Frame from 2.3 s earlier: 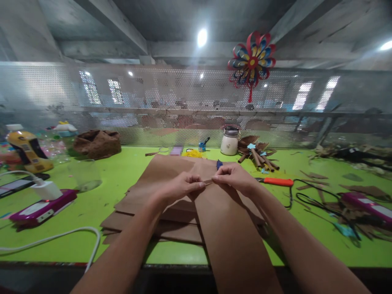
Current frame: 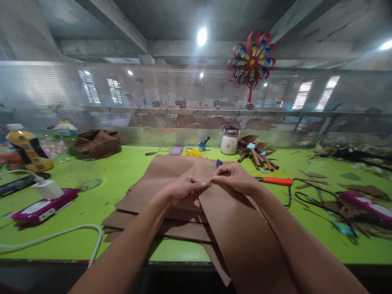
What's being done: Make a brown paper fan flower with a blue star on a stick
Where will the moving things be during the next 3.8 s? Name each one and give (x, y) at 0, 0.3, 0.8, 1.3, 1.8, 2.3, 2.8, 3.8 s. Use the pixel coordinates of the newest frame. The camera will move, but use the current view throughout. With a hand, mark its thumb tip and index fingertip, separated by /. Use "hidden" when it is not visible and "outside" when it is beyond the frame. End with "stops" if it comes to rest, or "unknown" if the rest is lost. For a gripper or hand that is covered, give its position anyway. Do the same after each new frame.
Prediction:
long brown paper strip: (245, 238) (245, 238) (242, 239) (236, 239) (235, 238) (233, 237) (233, 235) (239, 232)
left hand: (210, 184)/(201, 196) (210, 184)/(199, 196) (211, 185)/(203, 196) (210, 181)/(201, 192) (209, 180)/(201, 191) (209, 180)/(206, 189) (208, 180)/(205, 189) (205, 177)/(198, 186)
right hand: (214, 180)/(215, 182) (214, 180)/(215, 183) (214, 180)/(215, 183) (212, 179)/(212, 182) (217, 174)/(217, 179) (212, 180)/(214, 182) (210, 178)/(214, 181) (219, 167)/(221, 173)

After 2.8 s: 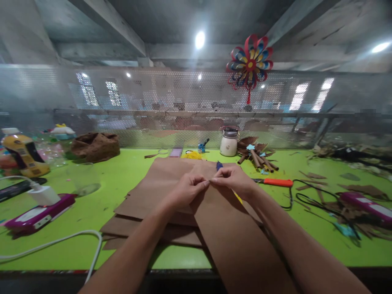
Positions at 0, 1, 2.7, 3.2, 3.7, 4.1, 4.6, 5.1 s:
long brown paper strip: (236, 240) (242, 237) (224, 232) (225, 235) (226, 238) (210, 243) (192, 230) (198, 262)
left hand: (210, 183)/(206, 192) (207, 180)/(199, 190) (196, 172)/(195, 173) (212, 184)/(215, 181) unknown
right hand: (212, 181)/(215, 183) (220, 169)/(223, 176) (224, 166)/(217, 161) (214, 176)/(207, 170) (214, 176)/(216, 179) (210, 179)/(211, 180) (213, 175)/(211, 169) (209, 171)/(206, 168)

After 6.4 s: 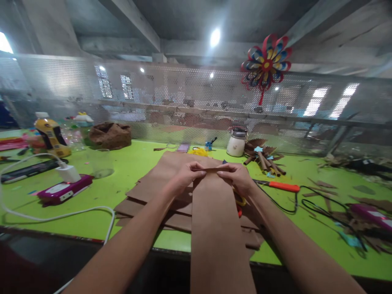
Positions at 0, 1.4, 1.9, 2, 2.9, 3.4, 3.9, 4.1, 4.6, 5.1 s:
long brown paper strip: (217, 229) (217, 235) (216, 228) (216, 228) (221, 225) (221, 225) (221, 229) (221, 229) (221, 231) (234, 234)
left hand: (207, 174)/(205, 172) (213, 178)/(211, 186) (214, 177)/(212, 184) (214, 178)/(212, 185) (215, 177)/(210, 185) (214, 177)/(211, 183) (217, 179)/(212, 186) (217, 178)/(212, 185) (214, 178)/(212, 184) (212, 180)/(207, 190)
right hand: (219, 174)/(217, 169) (216, 179)/(215, 177) (223, 186)/(213, 175) (220, 182)/(214, 177) (217, 177)/(221, 179) (218, 175)/(218, 177) (217, 177)/(216, 180) (218, 178)/(217, 180) (222, 177)/(221, 181) unknown

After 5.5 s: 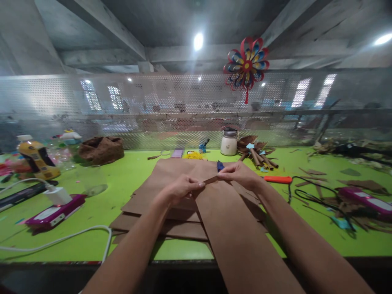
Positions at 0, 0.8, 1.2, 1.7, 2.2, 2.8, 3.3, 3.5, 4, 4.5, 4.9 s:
long brown paper strip: (236, 234) (236, 232) (238, 236) (231, 224) (212, 213) (213, 222) (223, 230) (220, 228) (230, 233) (231, 236) (242, 228)
left hand: (207, 184)/(200, 194) (206, 180)/(201, 189) (209, 183)/(209, 190) (213, 185)/(210, 191) (204, 181)/(202, 188) (203, 180)/(197, 191) (200, 173)/(195, 183) (198, 171)/(196, 179) (210, 183)/(214, 180) (213, 182)/(217, 175) (196, 167)/(201, 169)
right hand: (219, 176)/(219, 180) (222, 173)/(222, 177) (215, 182)/(214, 185) (212, 185)/(209, 189) (215, 181)/(214, 184) (212, 181)/(213, 185) (222, 171)/(223, 175) (224, 166)/(224, 172) (215, 179)/(209, 178) (219, 180)/(212, 176) (221, 165)/(222, 167)

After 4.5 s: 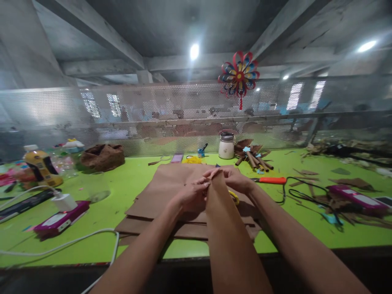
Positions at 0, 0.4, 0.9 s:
long brown paper strip: (229, 233) (239, 226) (225, 242)
left hand: (212, 184)/(215, 177) (196, 171)/(200, 173) (207, 185)/(206, 186)
right hand: (217, 182)/(210, 178) (218, 168)/(220, 170) (214, 182)/(213, 182)

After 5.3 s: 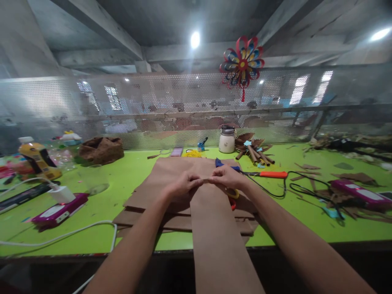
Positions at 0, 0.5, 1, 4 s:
right hand: (209, 180)/(214, 185) (212, 178)/(215, 181) (214, 175)/(218, 178) (215, 177)/(212, 174)

